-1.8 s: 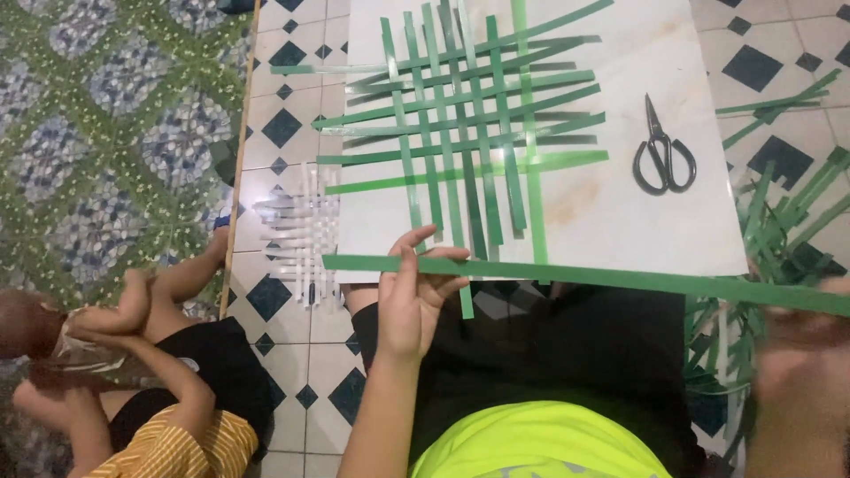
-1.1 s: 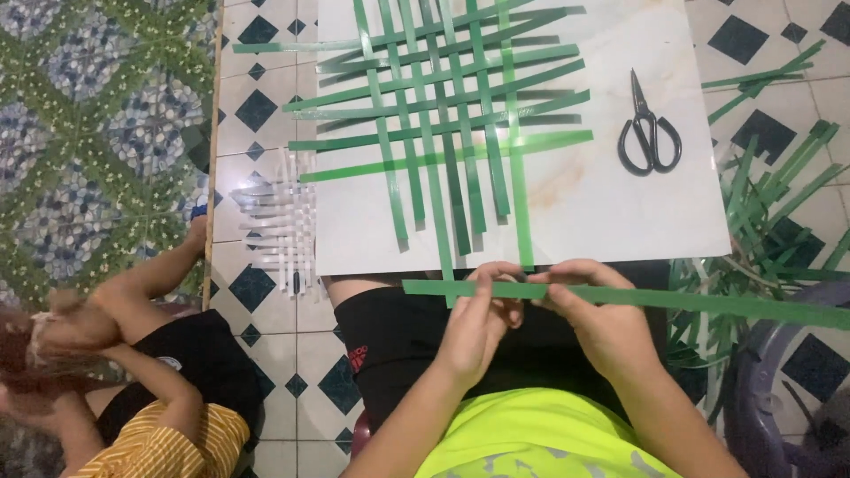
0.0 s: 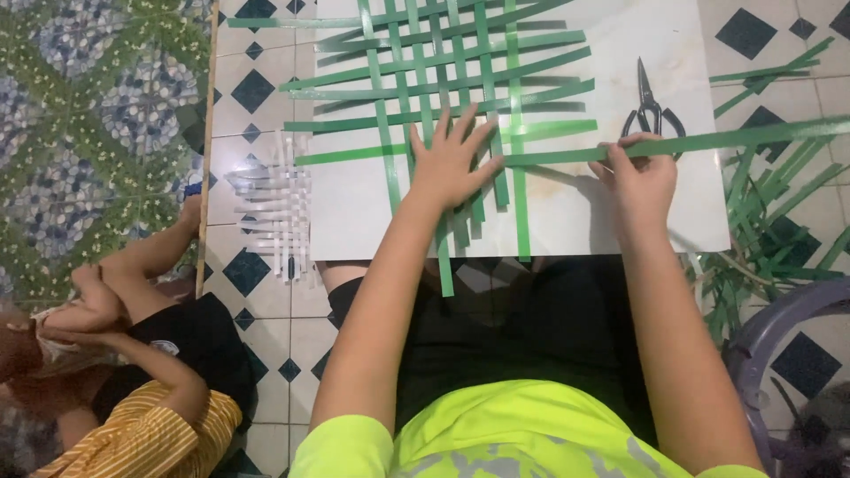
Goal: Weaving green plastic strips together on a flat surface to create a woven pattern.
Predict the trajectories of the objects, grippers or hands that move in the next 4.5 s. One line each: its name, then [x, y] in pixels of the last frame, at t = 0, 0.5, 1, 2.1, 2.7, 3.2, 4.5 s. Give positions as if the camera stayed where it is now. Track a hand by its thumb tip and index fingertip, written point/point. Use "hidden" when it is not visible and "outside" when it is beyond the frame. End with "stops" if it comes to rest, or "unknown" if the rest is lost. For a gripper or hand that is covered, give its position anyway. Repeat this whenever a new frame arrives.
long dark green plastic strip: [704, 141] [703, 151] [704, 183] [641, 125] [640, 190] [603, 142] [600, 187]
left hand: [504, 154]/[496, 120] [506, 167]/[496, 127] [503, 168]/[496, 125] [470, 173]/[482, 131] [441, 155]/[464, 120] [410, 130]/[445, 108] [421, 176]/[417, 154]
right hand: [611, 148]/[621, 142] [616, 150]/[625, 143] [613, 170]/[617, 166] [586, 139]/[595, 137] [563, 171]/[553, 172] [549, 152]/[555, 148] [540, 176]/[539, 177]

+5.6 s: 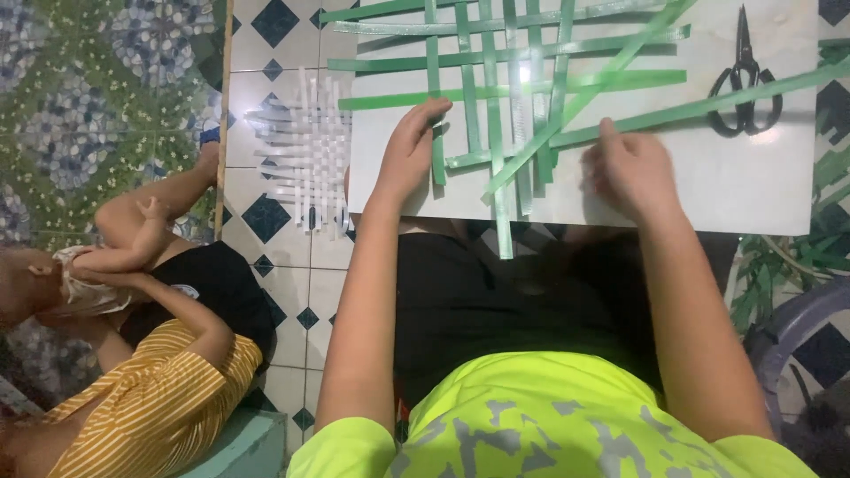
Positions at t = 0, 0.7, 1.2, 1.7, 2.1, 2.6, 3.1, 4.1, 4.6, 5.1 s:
long dark green plastic strip: [647, 121] [650, 119] [640, 122] [637, 121] [625, 124] [611, 125] [619, 126] [622, 126] [635, 107] [627, 103]
woven green strip lattice: [509, 29] [509, 29] [509, 29] [509, 29] [509, 29] [509, 29] [509, 29] [509, 29] [507, 37] [495, 43]
left hand: [422, 132]/[449, 106] [447, 142]/[473, 119] [422, 148]/[439, 120] [412, 164]/[436, 119] [426, 157]/[440, 127] [451, 134]/[444, 122] [451, 150]/[432, 120] [452, 153]/[437, 128] [447, 162]/[462, 131] [453, 165]/[474, 136]
right hand: [606, 119]/[584, 160] [637, 144]/[622, 119] [627, 142]/[615, 115] [598, 134]/[595, 118] [583, 135]/[584, 127] [569, 138]/[571, 128] [575, 135]/[572, 129] [574, 135]/[573, 126] [591, 127]/[592, 116] [595, 122]/[593, 114]

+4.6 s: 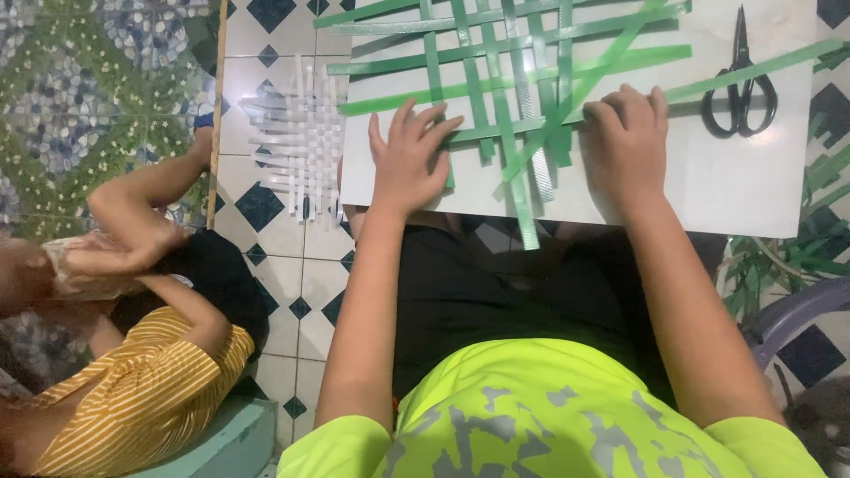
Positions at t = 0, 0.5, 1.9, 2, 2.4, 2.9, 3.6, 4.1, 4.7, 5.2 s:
long dark green plastic strip: [635, 104] [626, 100] [630, 115] [630, 117] [626, 117] [602, 135] [605, 136] [605, 135] [601, 136] [597, 137]
light green plastic strip: [594, 77] [594, 77] [594, 77] [594, 77] [622, 55] [629, 66] [615, 63] stops
woven green strip lattice: [506, 27] [503, 30] [508, 20] [510, 17] [507, 15] [514, 11] stops
left hand: [444, 155]/[459, 124] [449, 158]/[472, 129] [441, 142]/[449, 117] [458, 136]/[453, 111] [532, 106]/[523, 66] [517, 106]/[517, 66] [514, 107]/[517, 66] [513, 107]/[516, 66] [512, 105]/[518, 67] [537, 127]/[523, 68]
right hand: [590, 123]/[591, 112] [594, 118]/[592, 110] [594, 115]/[590, 106] [602, 93]/[604, 81] [582, 87]/[612, 62] [597, 116]/[608, 91] [593, 102]/[595, 89] [551, 82]/[572, 93] [557, 89]/[578, 88] [666, 149]/[657, 134]

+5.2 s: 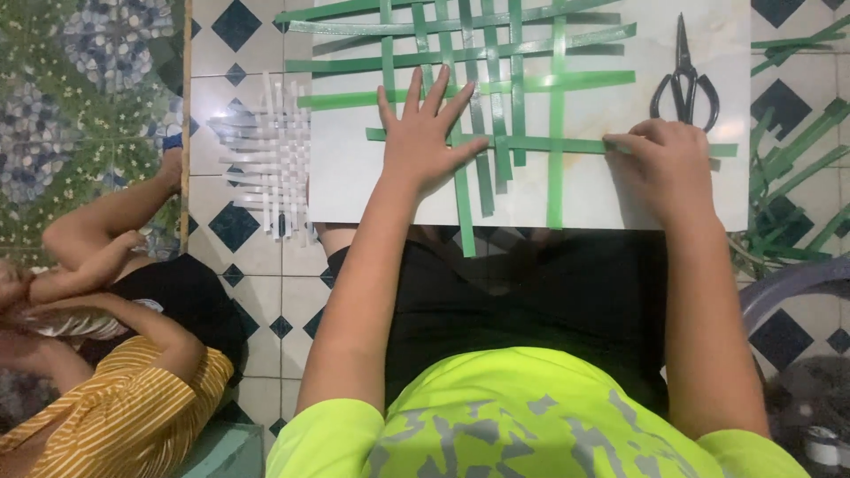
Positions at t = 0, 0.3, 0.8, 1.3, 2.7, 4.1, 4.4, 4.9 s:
long dark green plastic strip: [551, 145] [555, 133] [577, 131] [555, 128] stops
left hand: [491, 139]/[476, 82] [491, 139]/[478, 84] [491, 136]/[479, 83] [489, 137]/[478, 84] [433, 108]/[448, 80] [376, 152]/[361, 139] [377, 160]/[359, 139] [370, 160]/[364, 142]
right hand: [618, 153]/[608, 139] [637, 157]/[606, 118] [645, 149]/[628, 124] [642, 161]/[600, 111] [623, 121]/[622, 108] [615, 124]/[612, 115] [612, 123]/[611, 115] [608, 120]/[607, 113]

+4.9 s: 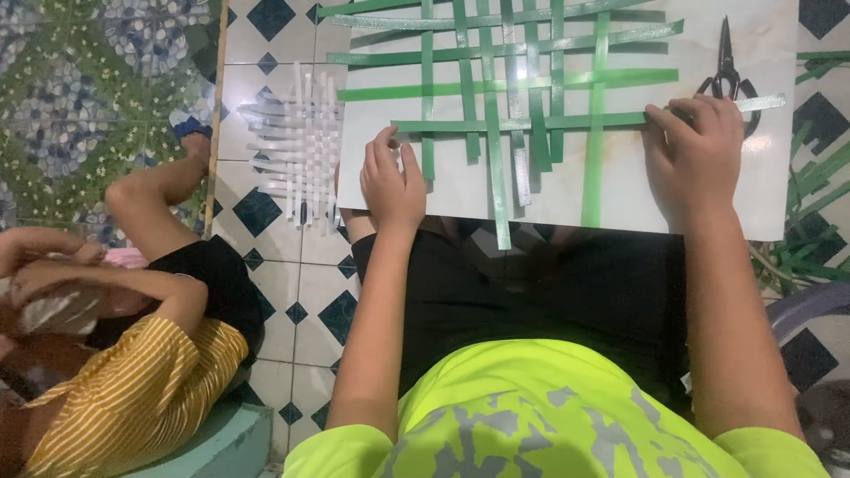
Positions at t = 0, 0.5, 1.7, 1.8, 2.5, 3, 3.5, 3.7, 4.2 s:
long dark green plastic strip: [587, 121] [584, 120] [582, 121] [583, 120] [590, 132] [662, 104] [755, 69] [801, 51] [568, 26]
left hand: [404, 148]/[397, 130] [444, 173]/[431, 152] [430, 167]/[431, 153] [432, 166]/[430, 149] [571, 142]/[575, 99] [566, 135]/[577, 103] [443, 68]/[482, 54] [410, 70]/[410, 39] [432, 97]/[431, 64]
right hand: [647, 119]/[647, 112] [645, 123]/[646, 113] [650, 121]/[648, 109] [655, 124]/[647, 110] [678, 149]/[653, 119] unknown

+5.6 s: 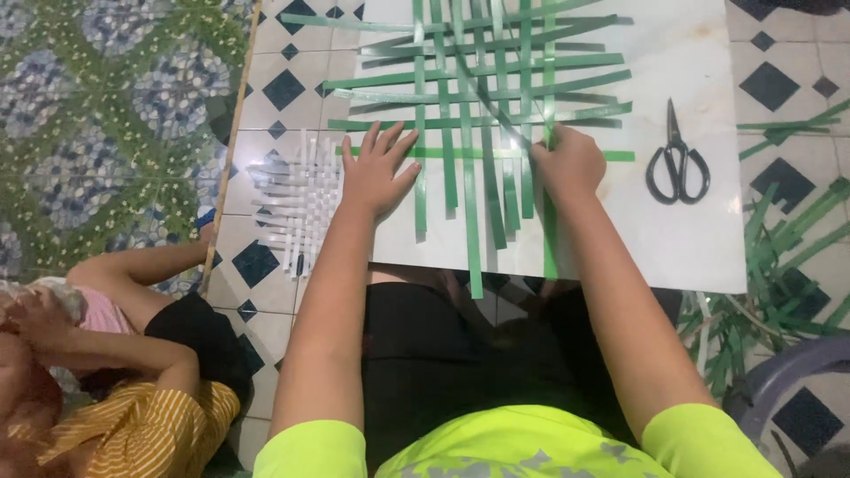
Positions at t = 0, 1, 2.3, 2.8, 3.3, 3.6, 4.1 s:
long dark green plastic strip: [491, 60] [510, 74] [346, 294] [539, 235] [743, 245] [754, 193] [726, 205]
left hand: [420, 165]/[417, 136] [422, 161]/[420, 134] [379, 240]/[401, 188] [376, 264]/[387, 218] [573, 282]/[573, 223] [523, 175]/[519, 136] [542, 208]/[545, 169]
right hand: [542, 151]/[551, 156] [540, 139]/[553, 131] [568, 275]/[558, 255] [768, 199]/[803, 197] [687, 225]/[669, 223] [788, 187]/[773, 186] [754, 202]/[734, 203]

